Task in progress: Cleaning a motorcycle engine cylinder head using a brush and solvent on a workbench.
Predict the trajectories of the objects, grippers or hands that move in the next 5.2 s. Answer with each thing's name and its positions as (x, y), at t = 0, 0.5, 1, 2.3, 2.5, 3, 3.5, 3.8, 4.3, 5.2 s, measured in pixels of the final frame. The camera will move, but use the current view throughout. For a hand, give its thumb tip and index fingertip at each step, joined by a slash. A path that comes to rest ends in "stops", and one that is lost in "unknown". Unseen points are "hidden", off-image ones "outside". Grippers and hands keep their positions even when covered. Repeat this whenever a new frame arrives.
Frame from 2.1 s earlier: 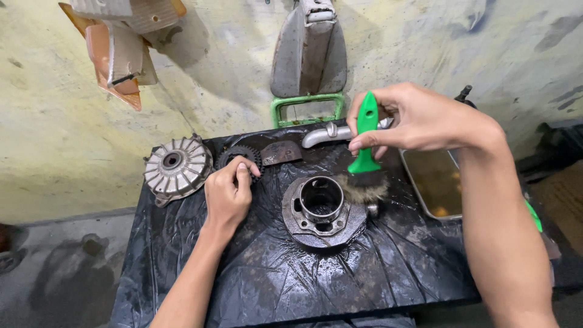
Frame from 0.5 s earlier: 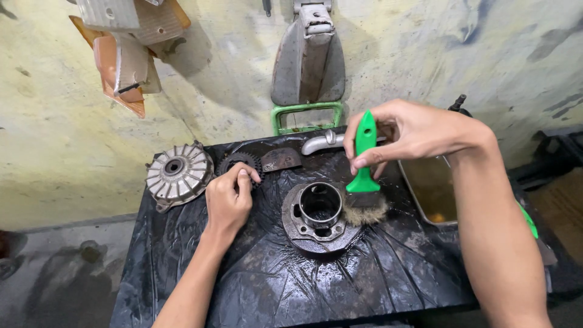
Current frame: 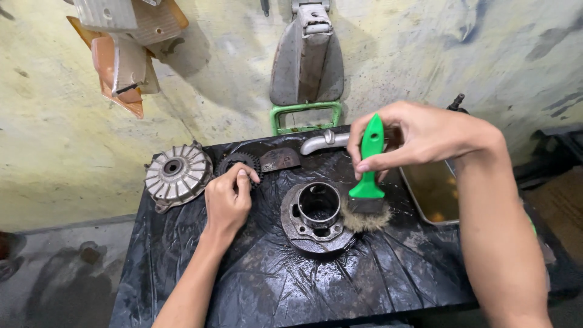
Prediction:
green-handled paintbrush: (369, 176) (365, 172) (363, 160) (359, 150) (360, 147) (353, 148) (352, 134) (350, 138) (351, 141) (301, 207)
right hand: (362, 169)/(355, 166) (354, 165)/(353, 156) (358, 145)/(350, 130) (351, 139)/(349, 126) (349, 134)/(350, 121) (342, 136)/(338, 119) (344, 123)/(340, 107) (340, 128)/(338, 113) (336, 127)/(334, 111) (297, 202)/(297, 193)

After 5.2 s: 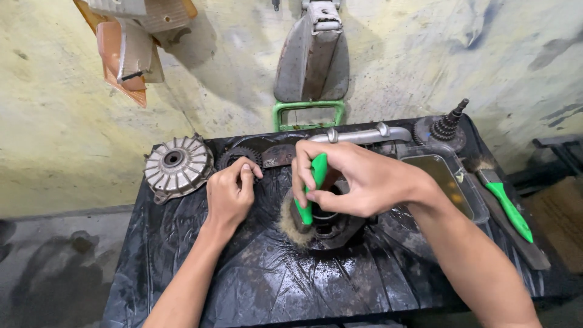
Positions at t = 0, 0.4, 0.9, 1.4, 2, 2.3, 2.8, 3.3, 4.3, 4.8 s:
green-handled paintbrush: (306, 202) (338, 221) (367, 191) (369, 187) (373, 191) (345, 225) (346, 236) (357, 225) (351, 246) (351, 239)
right hand: (302, 197)/(303, 189) (344, 215)/(348, 206) (361, 182)/(364, 178) (360, 198)/(356, 188) (355, 195)/(359, 189) (330, 247)/(327, 246) (332, 258)/(330, 250) (345, 242)/(344, 242) (341, 253)/(347, 253) (337, 257)/(338, 251)

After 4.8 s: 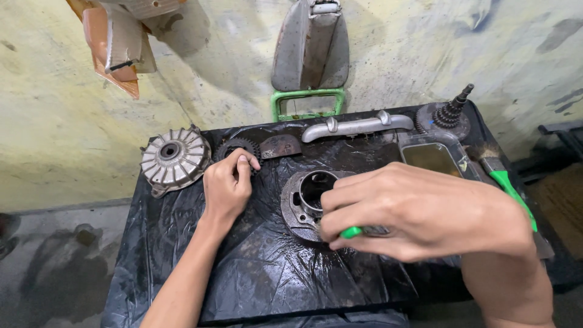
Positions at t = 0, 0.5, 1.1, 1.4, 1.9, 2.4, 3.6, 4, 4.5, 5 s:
green-handled paintbrush: (349, 233) (352, 234) (356, 226) (370, 170) (373, 155) (379, 152) (374, 138) (366, 143) (362, 128) (364, 131)
right hand: (335, 252)/(336, 245) (343, 252)/(341, 250) (360, 244)/(354, 246) (370, 178)/(365, 179) (374, 163)/(368, 161) (368, 154)/(371, 151) (362, 135)/(364, 132) (353, 139)/(356, 133) (352, 120)/(357, 116) (353, 122)/(358, 117)

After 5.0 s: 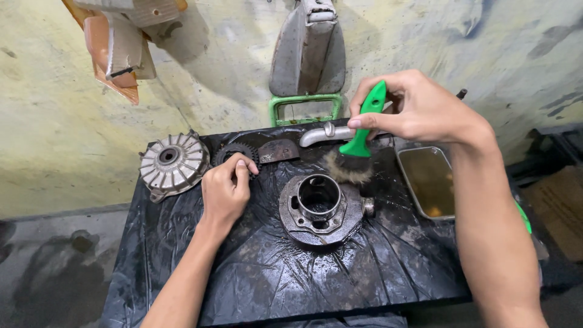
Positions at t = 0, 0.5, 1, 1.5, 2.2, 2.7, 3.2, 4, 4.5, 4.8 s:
green-handled paintbrush: (361, 135) (369, 163) (367, 153) (369, 147) (354, 134) (314, 147) (306, 200) (326, 220) (307, 221) (324, 224)
right hand: (351, 126)/(356, 121) (357, 157)/(358, 151) (352, 146)/(358, 143) (357, 140)/(357, 137) (343, 119)/(350, 118) (299, 152)/(298, 138) (304, 198)/(306, 191) (332, 209)/(330, 203) (311, 212)/(312, 209) (334, 215)/(332, 211)

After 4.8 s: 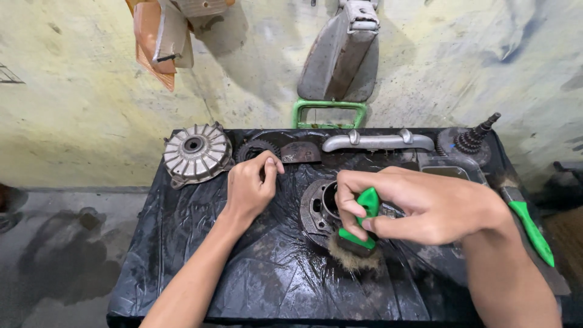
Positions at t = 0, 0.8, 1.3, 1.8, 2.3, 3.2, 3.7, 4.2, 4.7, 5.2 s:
green-handled paintbrush: (360, 230) (399, 208) (397, 188) (401, 182) (400, 161) (400, 170) (402, 191) (403, 201) (405, 186) (404, 174)
right hand: (370, 222)/(369, 218) (407, 202)/(405, 193) (382, 184)/(377, 172) (387, 174)/(385, 164) (389, 150)/(389, 142) (390, 154)/(387, 148) (388, 181)/(395, 169) (391, 195)/(396, 191) (394, 175)/(407, 176) (394, 160)/(393, 156)

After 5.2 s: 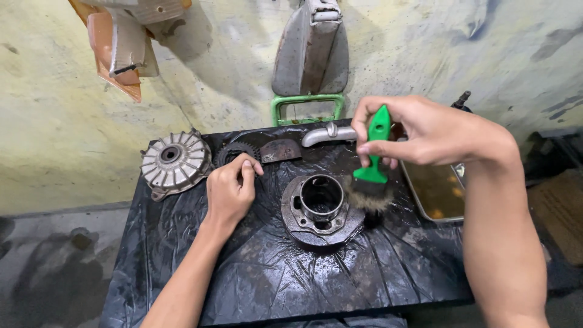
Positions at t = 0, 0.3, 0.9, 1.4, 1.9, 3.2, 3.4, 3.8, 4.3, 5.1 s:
green-handled paintbrush: (373, 161) (372, 174) (360, 137) (366, 130) (368, 150) (365, 149) (362, 131) (356, 125) (353, 130) (368, 152)
right hand: (362, 149)/(361, 144) (364, 163)/(360, 149) (350, 120)/(350, 110) (356, 112)/(361, 103) (356, 129)/(356, 122) (349, 130)/(352, 120) (350, 112)/(355, 104) (348, 107)/(352, 98) (342, 112)/(346, 101) (356, 139)/(358, 130)

